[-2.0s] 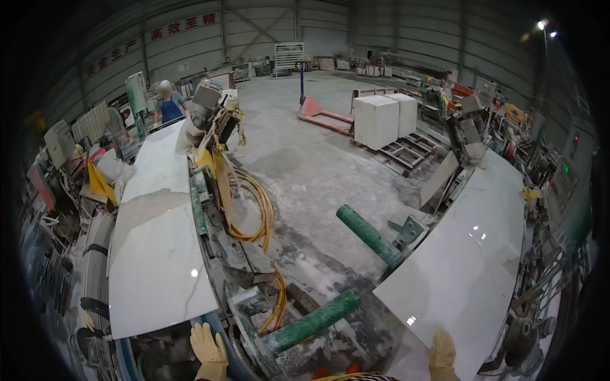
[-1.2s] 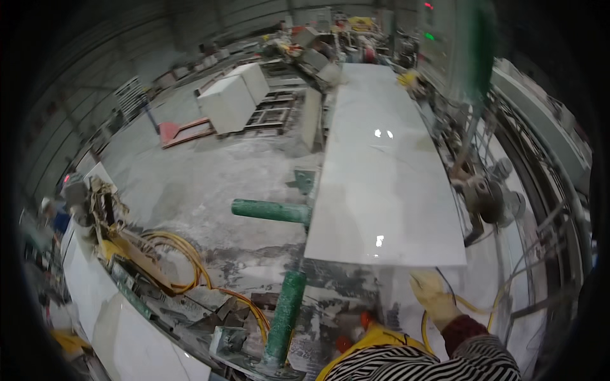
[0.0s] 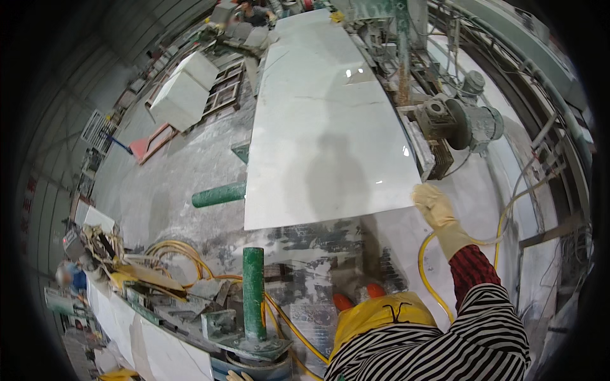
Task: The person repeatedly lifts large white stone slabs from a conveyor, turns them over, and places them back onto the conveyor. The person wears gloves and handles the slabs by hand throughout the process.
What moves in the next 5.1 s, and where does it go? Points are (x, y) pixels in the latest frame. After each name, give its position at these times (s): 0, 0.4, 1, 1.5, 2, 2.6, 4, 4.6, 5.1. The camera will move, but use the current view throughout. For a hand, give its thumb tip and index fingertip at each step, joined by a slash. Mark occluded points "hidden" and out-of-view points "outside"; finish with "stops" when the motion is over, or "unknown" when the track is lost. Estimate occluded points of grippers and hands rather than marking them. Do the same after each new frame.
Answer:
white stone slab with a beige band: (139, 343) (139, 343) (139, 343) (148, 369) (143, 356) stops
left hand: (250, 375)/(233, 365) (247, 373)/(233, 369) outside outside outside outside (240, 368)/(225, 369) (243, 378)/(235, 367) (242, 373)/(226, 375)
right hand: (416, 205)/(414, 198) (425, 241)/(427, 241) (300, 360)/(297, 353) (225, 380)/(215, 378) (222, 370)/(210, 366) (311, 316)/(311, 312) (395, 191)/(395, 178) (411, 182)/(413, 170) (420, 179)/(420, 174)

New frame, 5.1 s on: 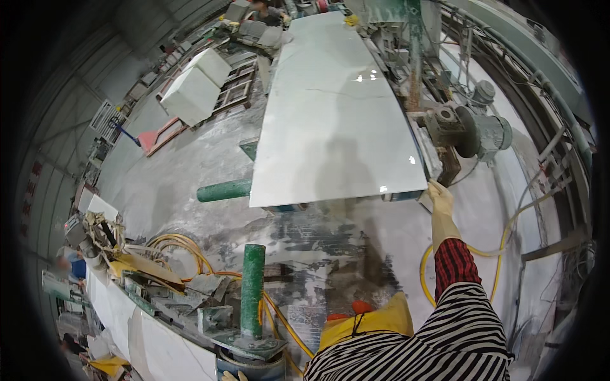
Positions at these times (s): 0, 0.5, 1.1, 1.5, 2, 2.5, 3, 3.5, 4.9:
white stone slab with a beige band: (138, 341) (138, 341) (138, 341) (145, 358) (145, 358) (144, 355) stops
white stone slab with faint veins: (330, 100) (314, 108) stops
left hand: (237, 367)/(221, 367) (250, 366)/(234, 367) outside/(230, 380) outside outside outside stops
right hand: (429, 184)/(429, 178) (403, 241)/(395, 244) (285, 291)/(285, 288) (221, 344)/(211, 336) (226, 345)/(214, 338) (223, 350)/(210, 342) (201, 345)/(192, 340) stops

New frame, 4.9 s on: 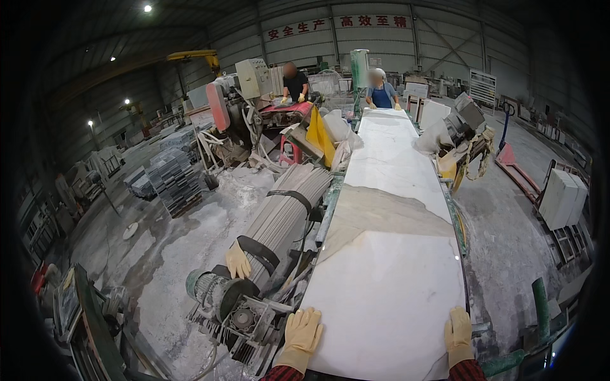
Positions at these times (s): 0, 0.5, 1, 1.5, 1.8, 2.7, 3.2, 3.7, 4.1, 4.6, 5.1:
white stone slab with a beige band: (391, 215) (391, 216) (391, 218) (391, 219) (390, 219) (389, 221) (390, 223) (391, 224) stops
left hand: (322, 327)/(318, 313) (321, 328)/(317, 314) (321, 330)/(317, 316) (320, 331)/(316, 318) (320, 332)/(315, 319) (318, 335)/(314, 322) (318, 337)/(313, 323) (318, 339)/(313, 324) (317, 341)/(312, 326) stops
right hand: (451, 322)/(453, 313) (451, 324)/(453, 314) (451, 326)/(453, 317) (451, 327)/(453, 318) (451, 328)/(453, 319) (451, 331)/(453, 322) (451, 333)/(453, 324) (450, 334)/(452, 325) stops

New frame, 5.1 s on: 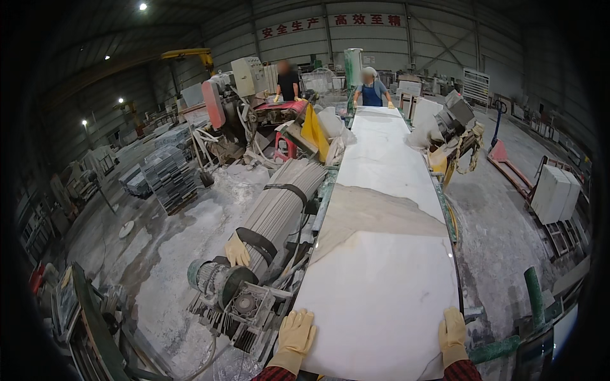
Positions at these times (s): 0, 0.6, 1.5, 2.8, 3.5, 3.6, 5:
white stone slab with a beige band: (382, 213) (382, 214) (378, 217) (390, 226) (409, 242) (408, 243) (401, 242)
left hand: (315, 328)/(310, 313) (315, 330)/(310, 316) (322, 315)/(317, 303) (315, 319)/(311, 305) (314, 317)/(312, 303) (315, 318)/(313, 303) (301, 353)/(301, 336)
right hand: (445, 322)/(447, 313) (445, 324)/(447, 315) (445, 321)/(449, 309) (442, 345)/(451, 331) outside/(449, 376) outside/(449, 377) (433, 371)/(446, 359)

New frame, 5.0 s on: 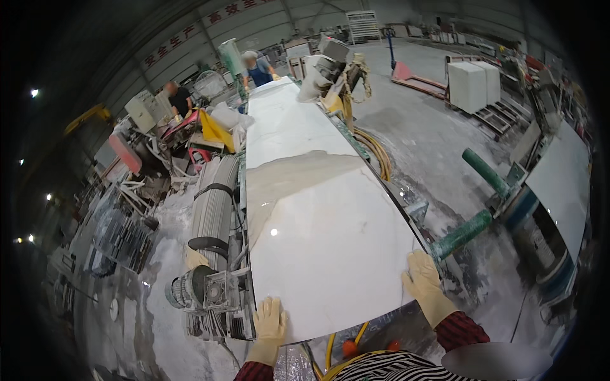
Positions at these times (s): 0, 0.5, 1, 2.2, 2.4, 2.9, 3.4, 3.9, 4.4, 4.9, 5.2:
white stone slab with a beige band: (307, 179) (300, 177) (296, 179) (295, 180) (292, 181) (293, 182) (293, 183) (295, 184) stops
left hand: (285, 315)/(277, 300) (286, 284)/(275, 271) (291, 273)/(279, 260) (292, 275)/(279, 261) (292, 276)/(279, 263) (293, 277)/(281, 265) (294, 279)/(282, 267) (294, 280)/(282, 268) stops
right hand: (408, 274)/(412, 257) (397, 256)/(402, 237) (390, 253)/(392, 233) (393, 255)/(393, 237) (394, 254)/(393, 235) (395, 255)/(394, 237) (397, 256)/(395, 239) (397, 257)/(395, 241) stops

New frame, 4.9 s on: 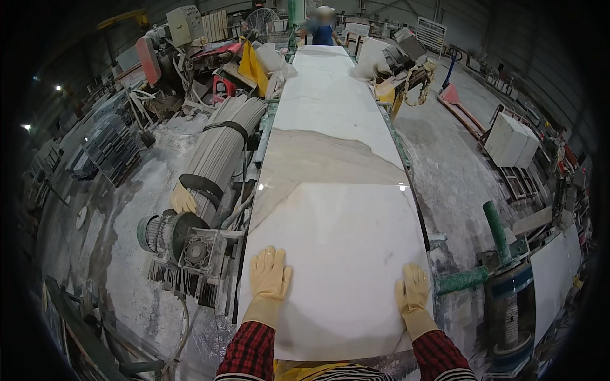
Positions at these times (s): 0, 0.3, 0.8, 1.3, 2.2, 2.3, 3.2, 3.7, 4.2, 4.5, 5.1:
white stone slab with a beige band: (332, 163) (335, 163) (338, 167) (344, 172) (356, 178) (355, 179) (361, 180) (359, 182) (354, 182) (353, 182) (348, 191)
left hand: (288, 269)/(280, 251) (285, 267)/(275, 248) (321, 241)/(313, 227) (337, 321)/(343, 302) (294, 304)/(289, 284) (293, 304)/(287, 285) (292, 307)/(286, 287) (293, 311)/(289, 292) (295, 313)/(290, 294) (289, 320)/(286, 301) (244, 339)/(225, 334)
right hand: (400, 283)/(407, 267) (399, 283)/(406, 268) (399, 288)/(406, 272) (394, 285)/(404, 269) (368, 328)/(378, 308) (372, 333)/(382, 313) (376, 339)/(386, 322) (402, 344)/(413, 329) (411, 348)/(427, 333) (413, 347)/(429, 333) (420, 344)/(417, 344)

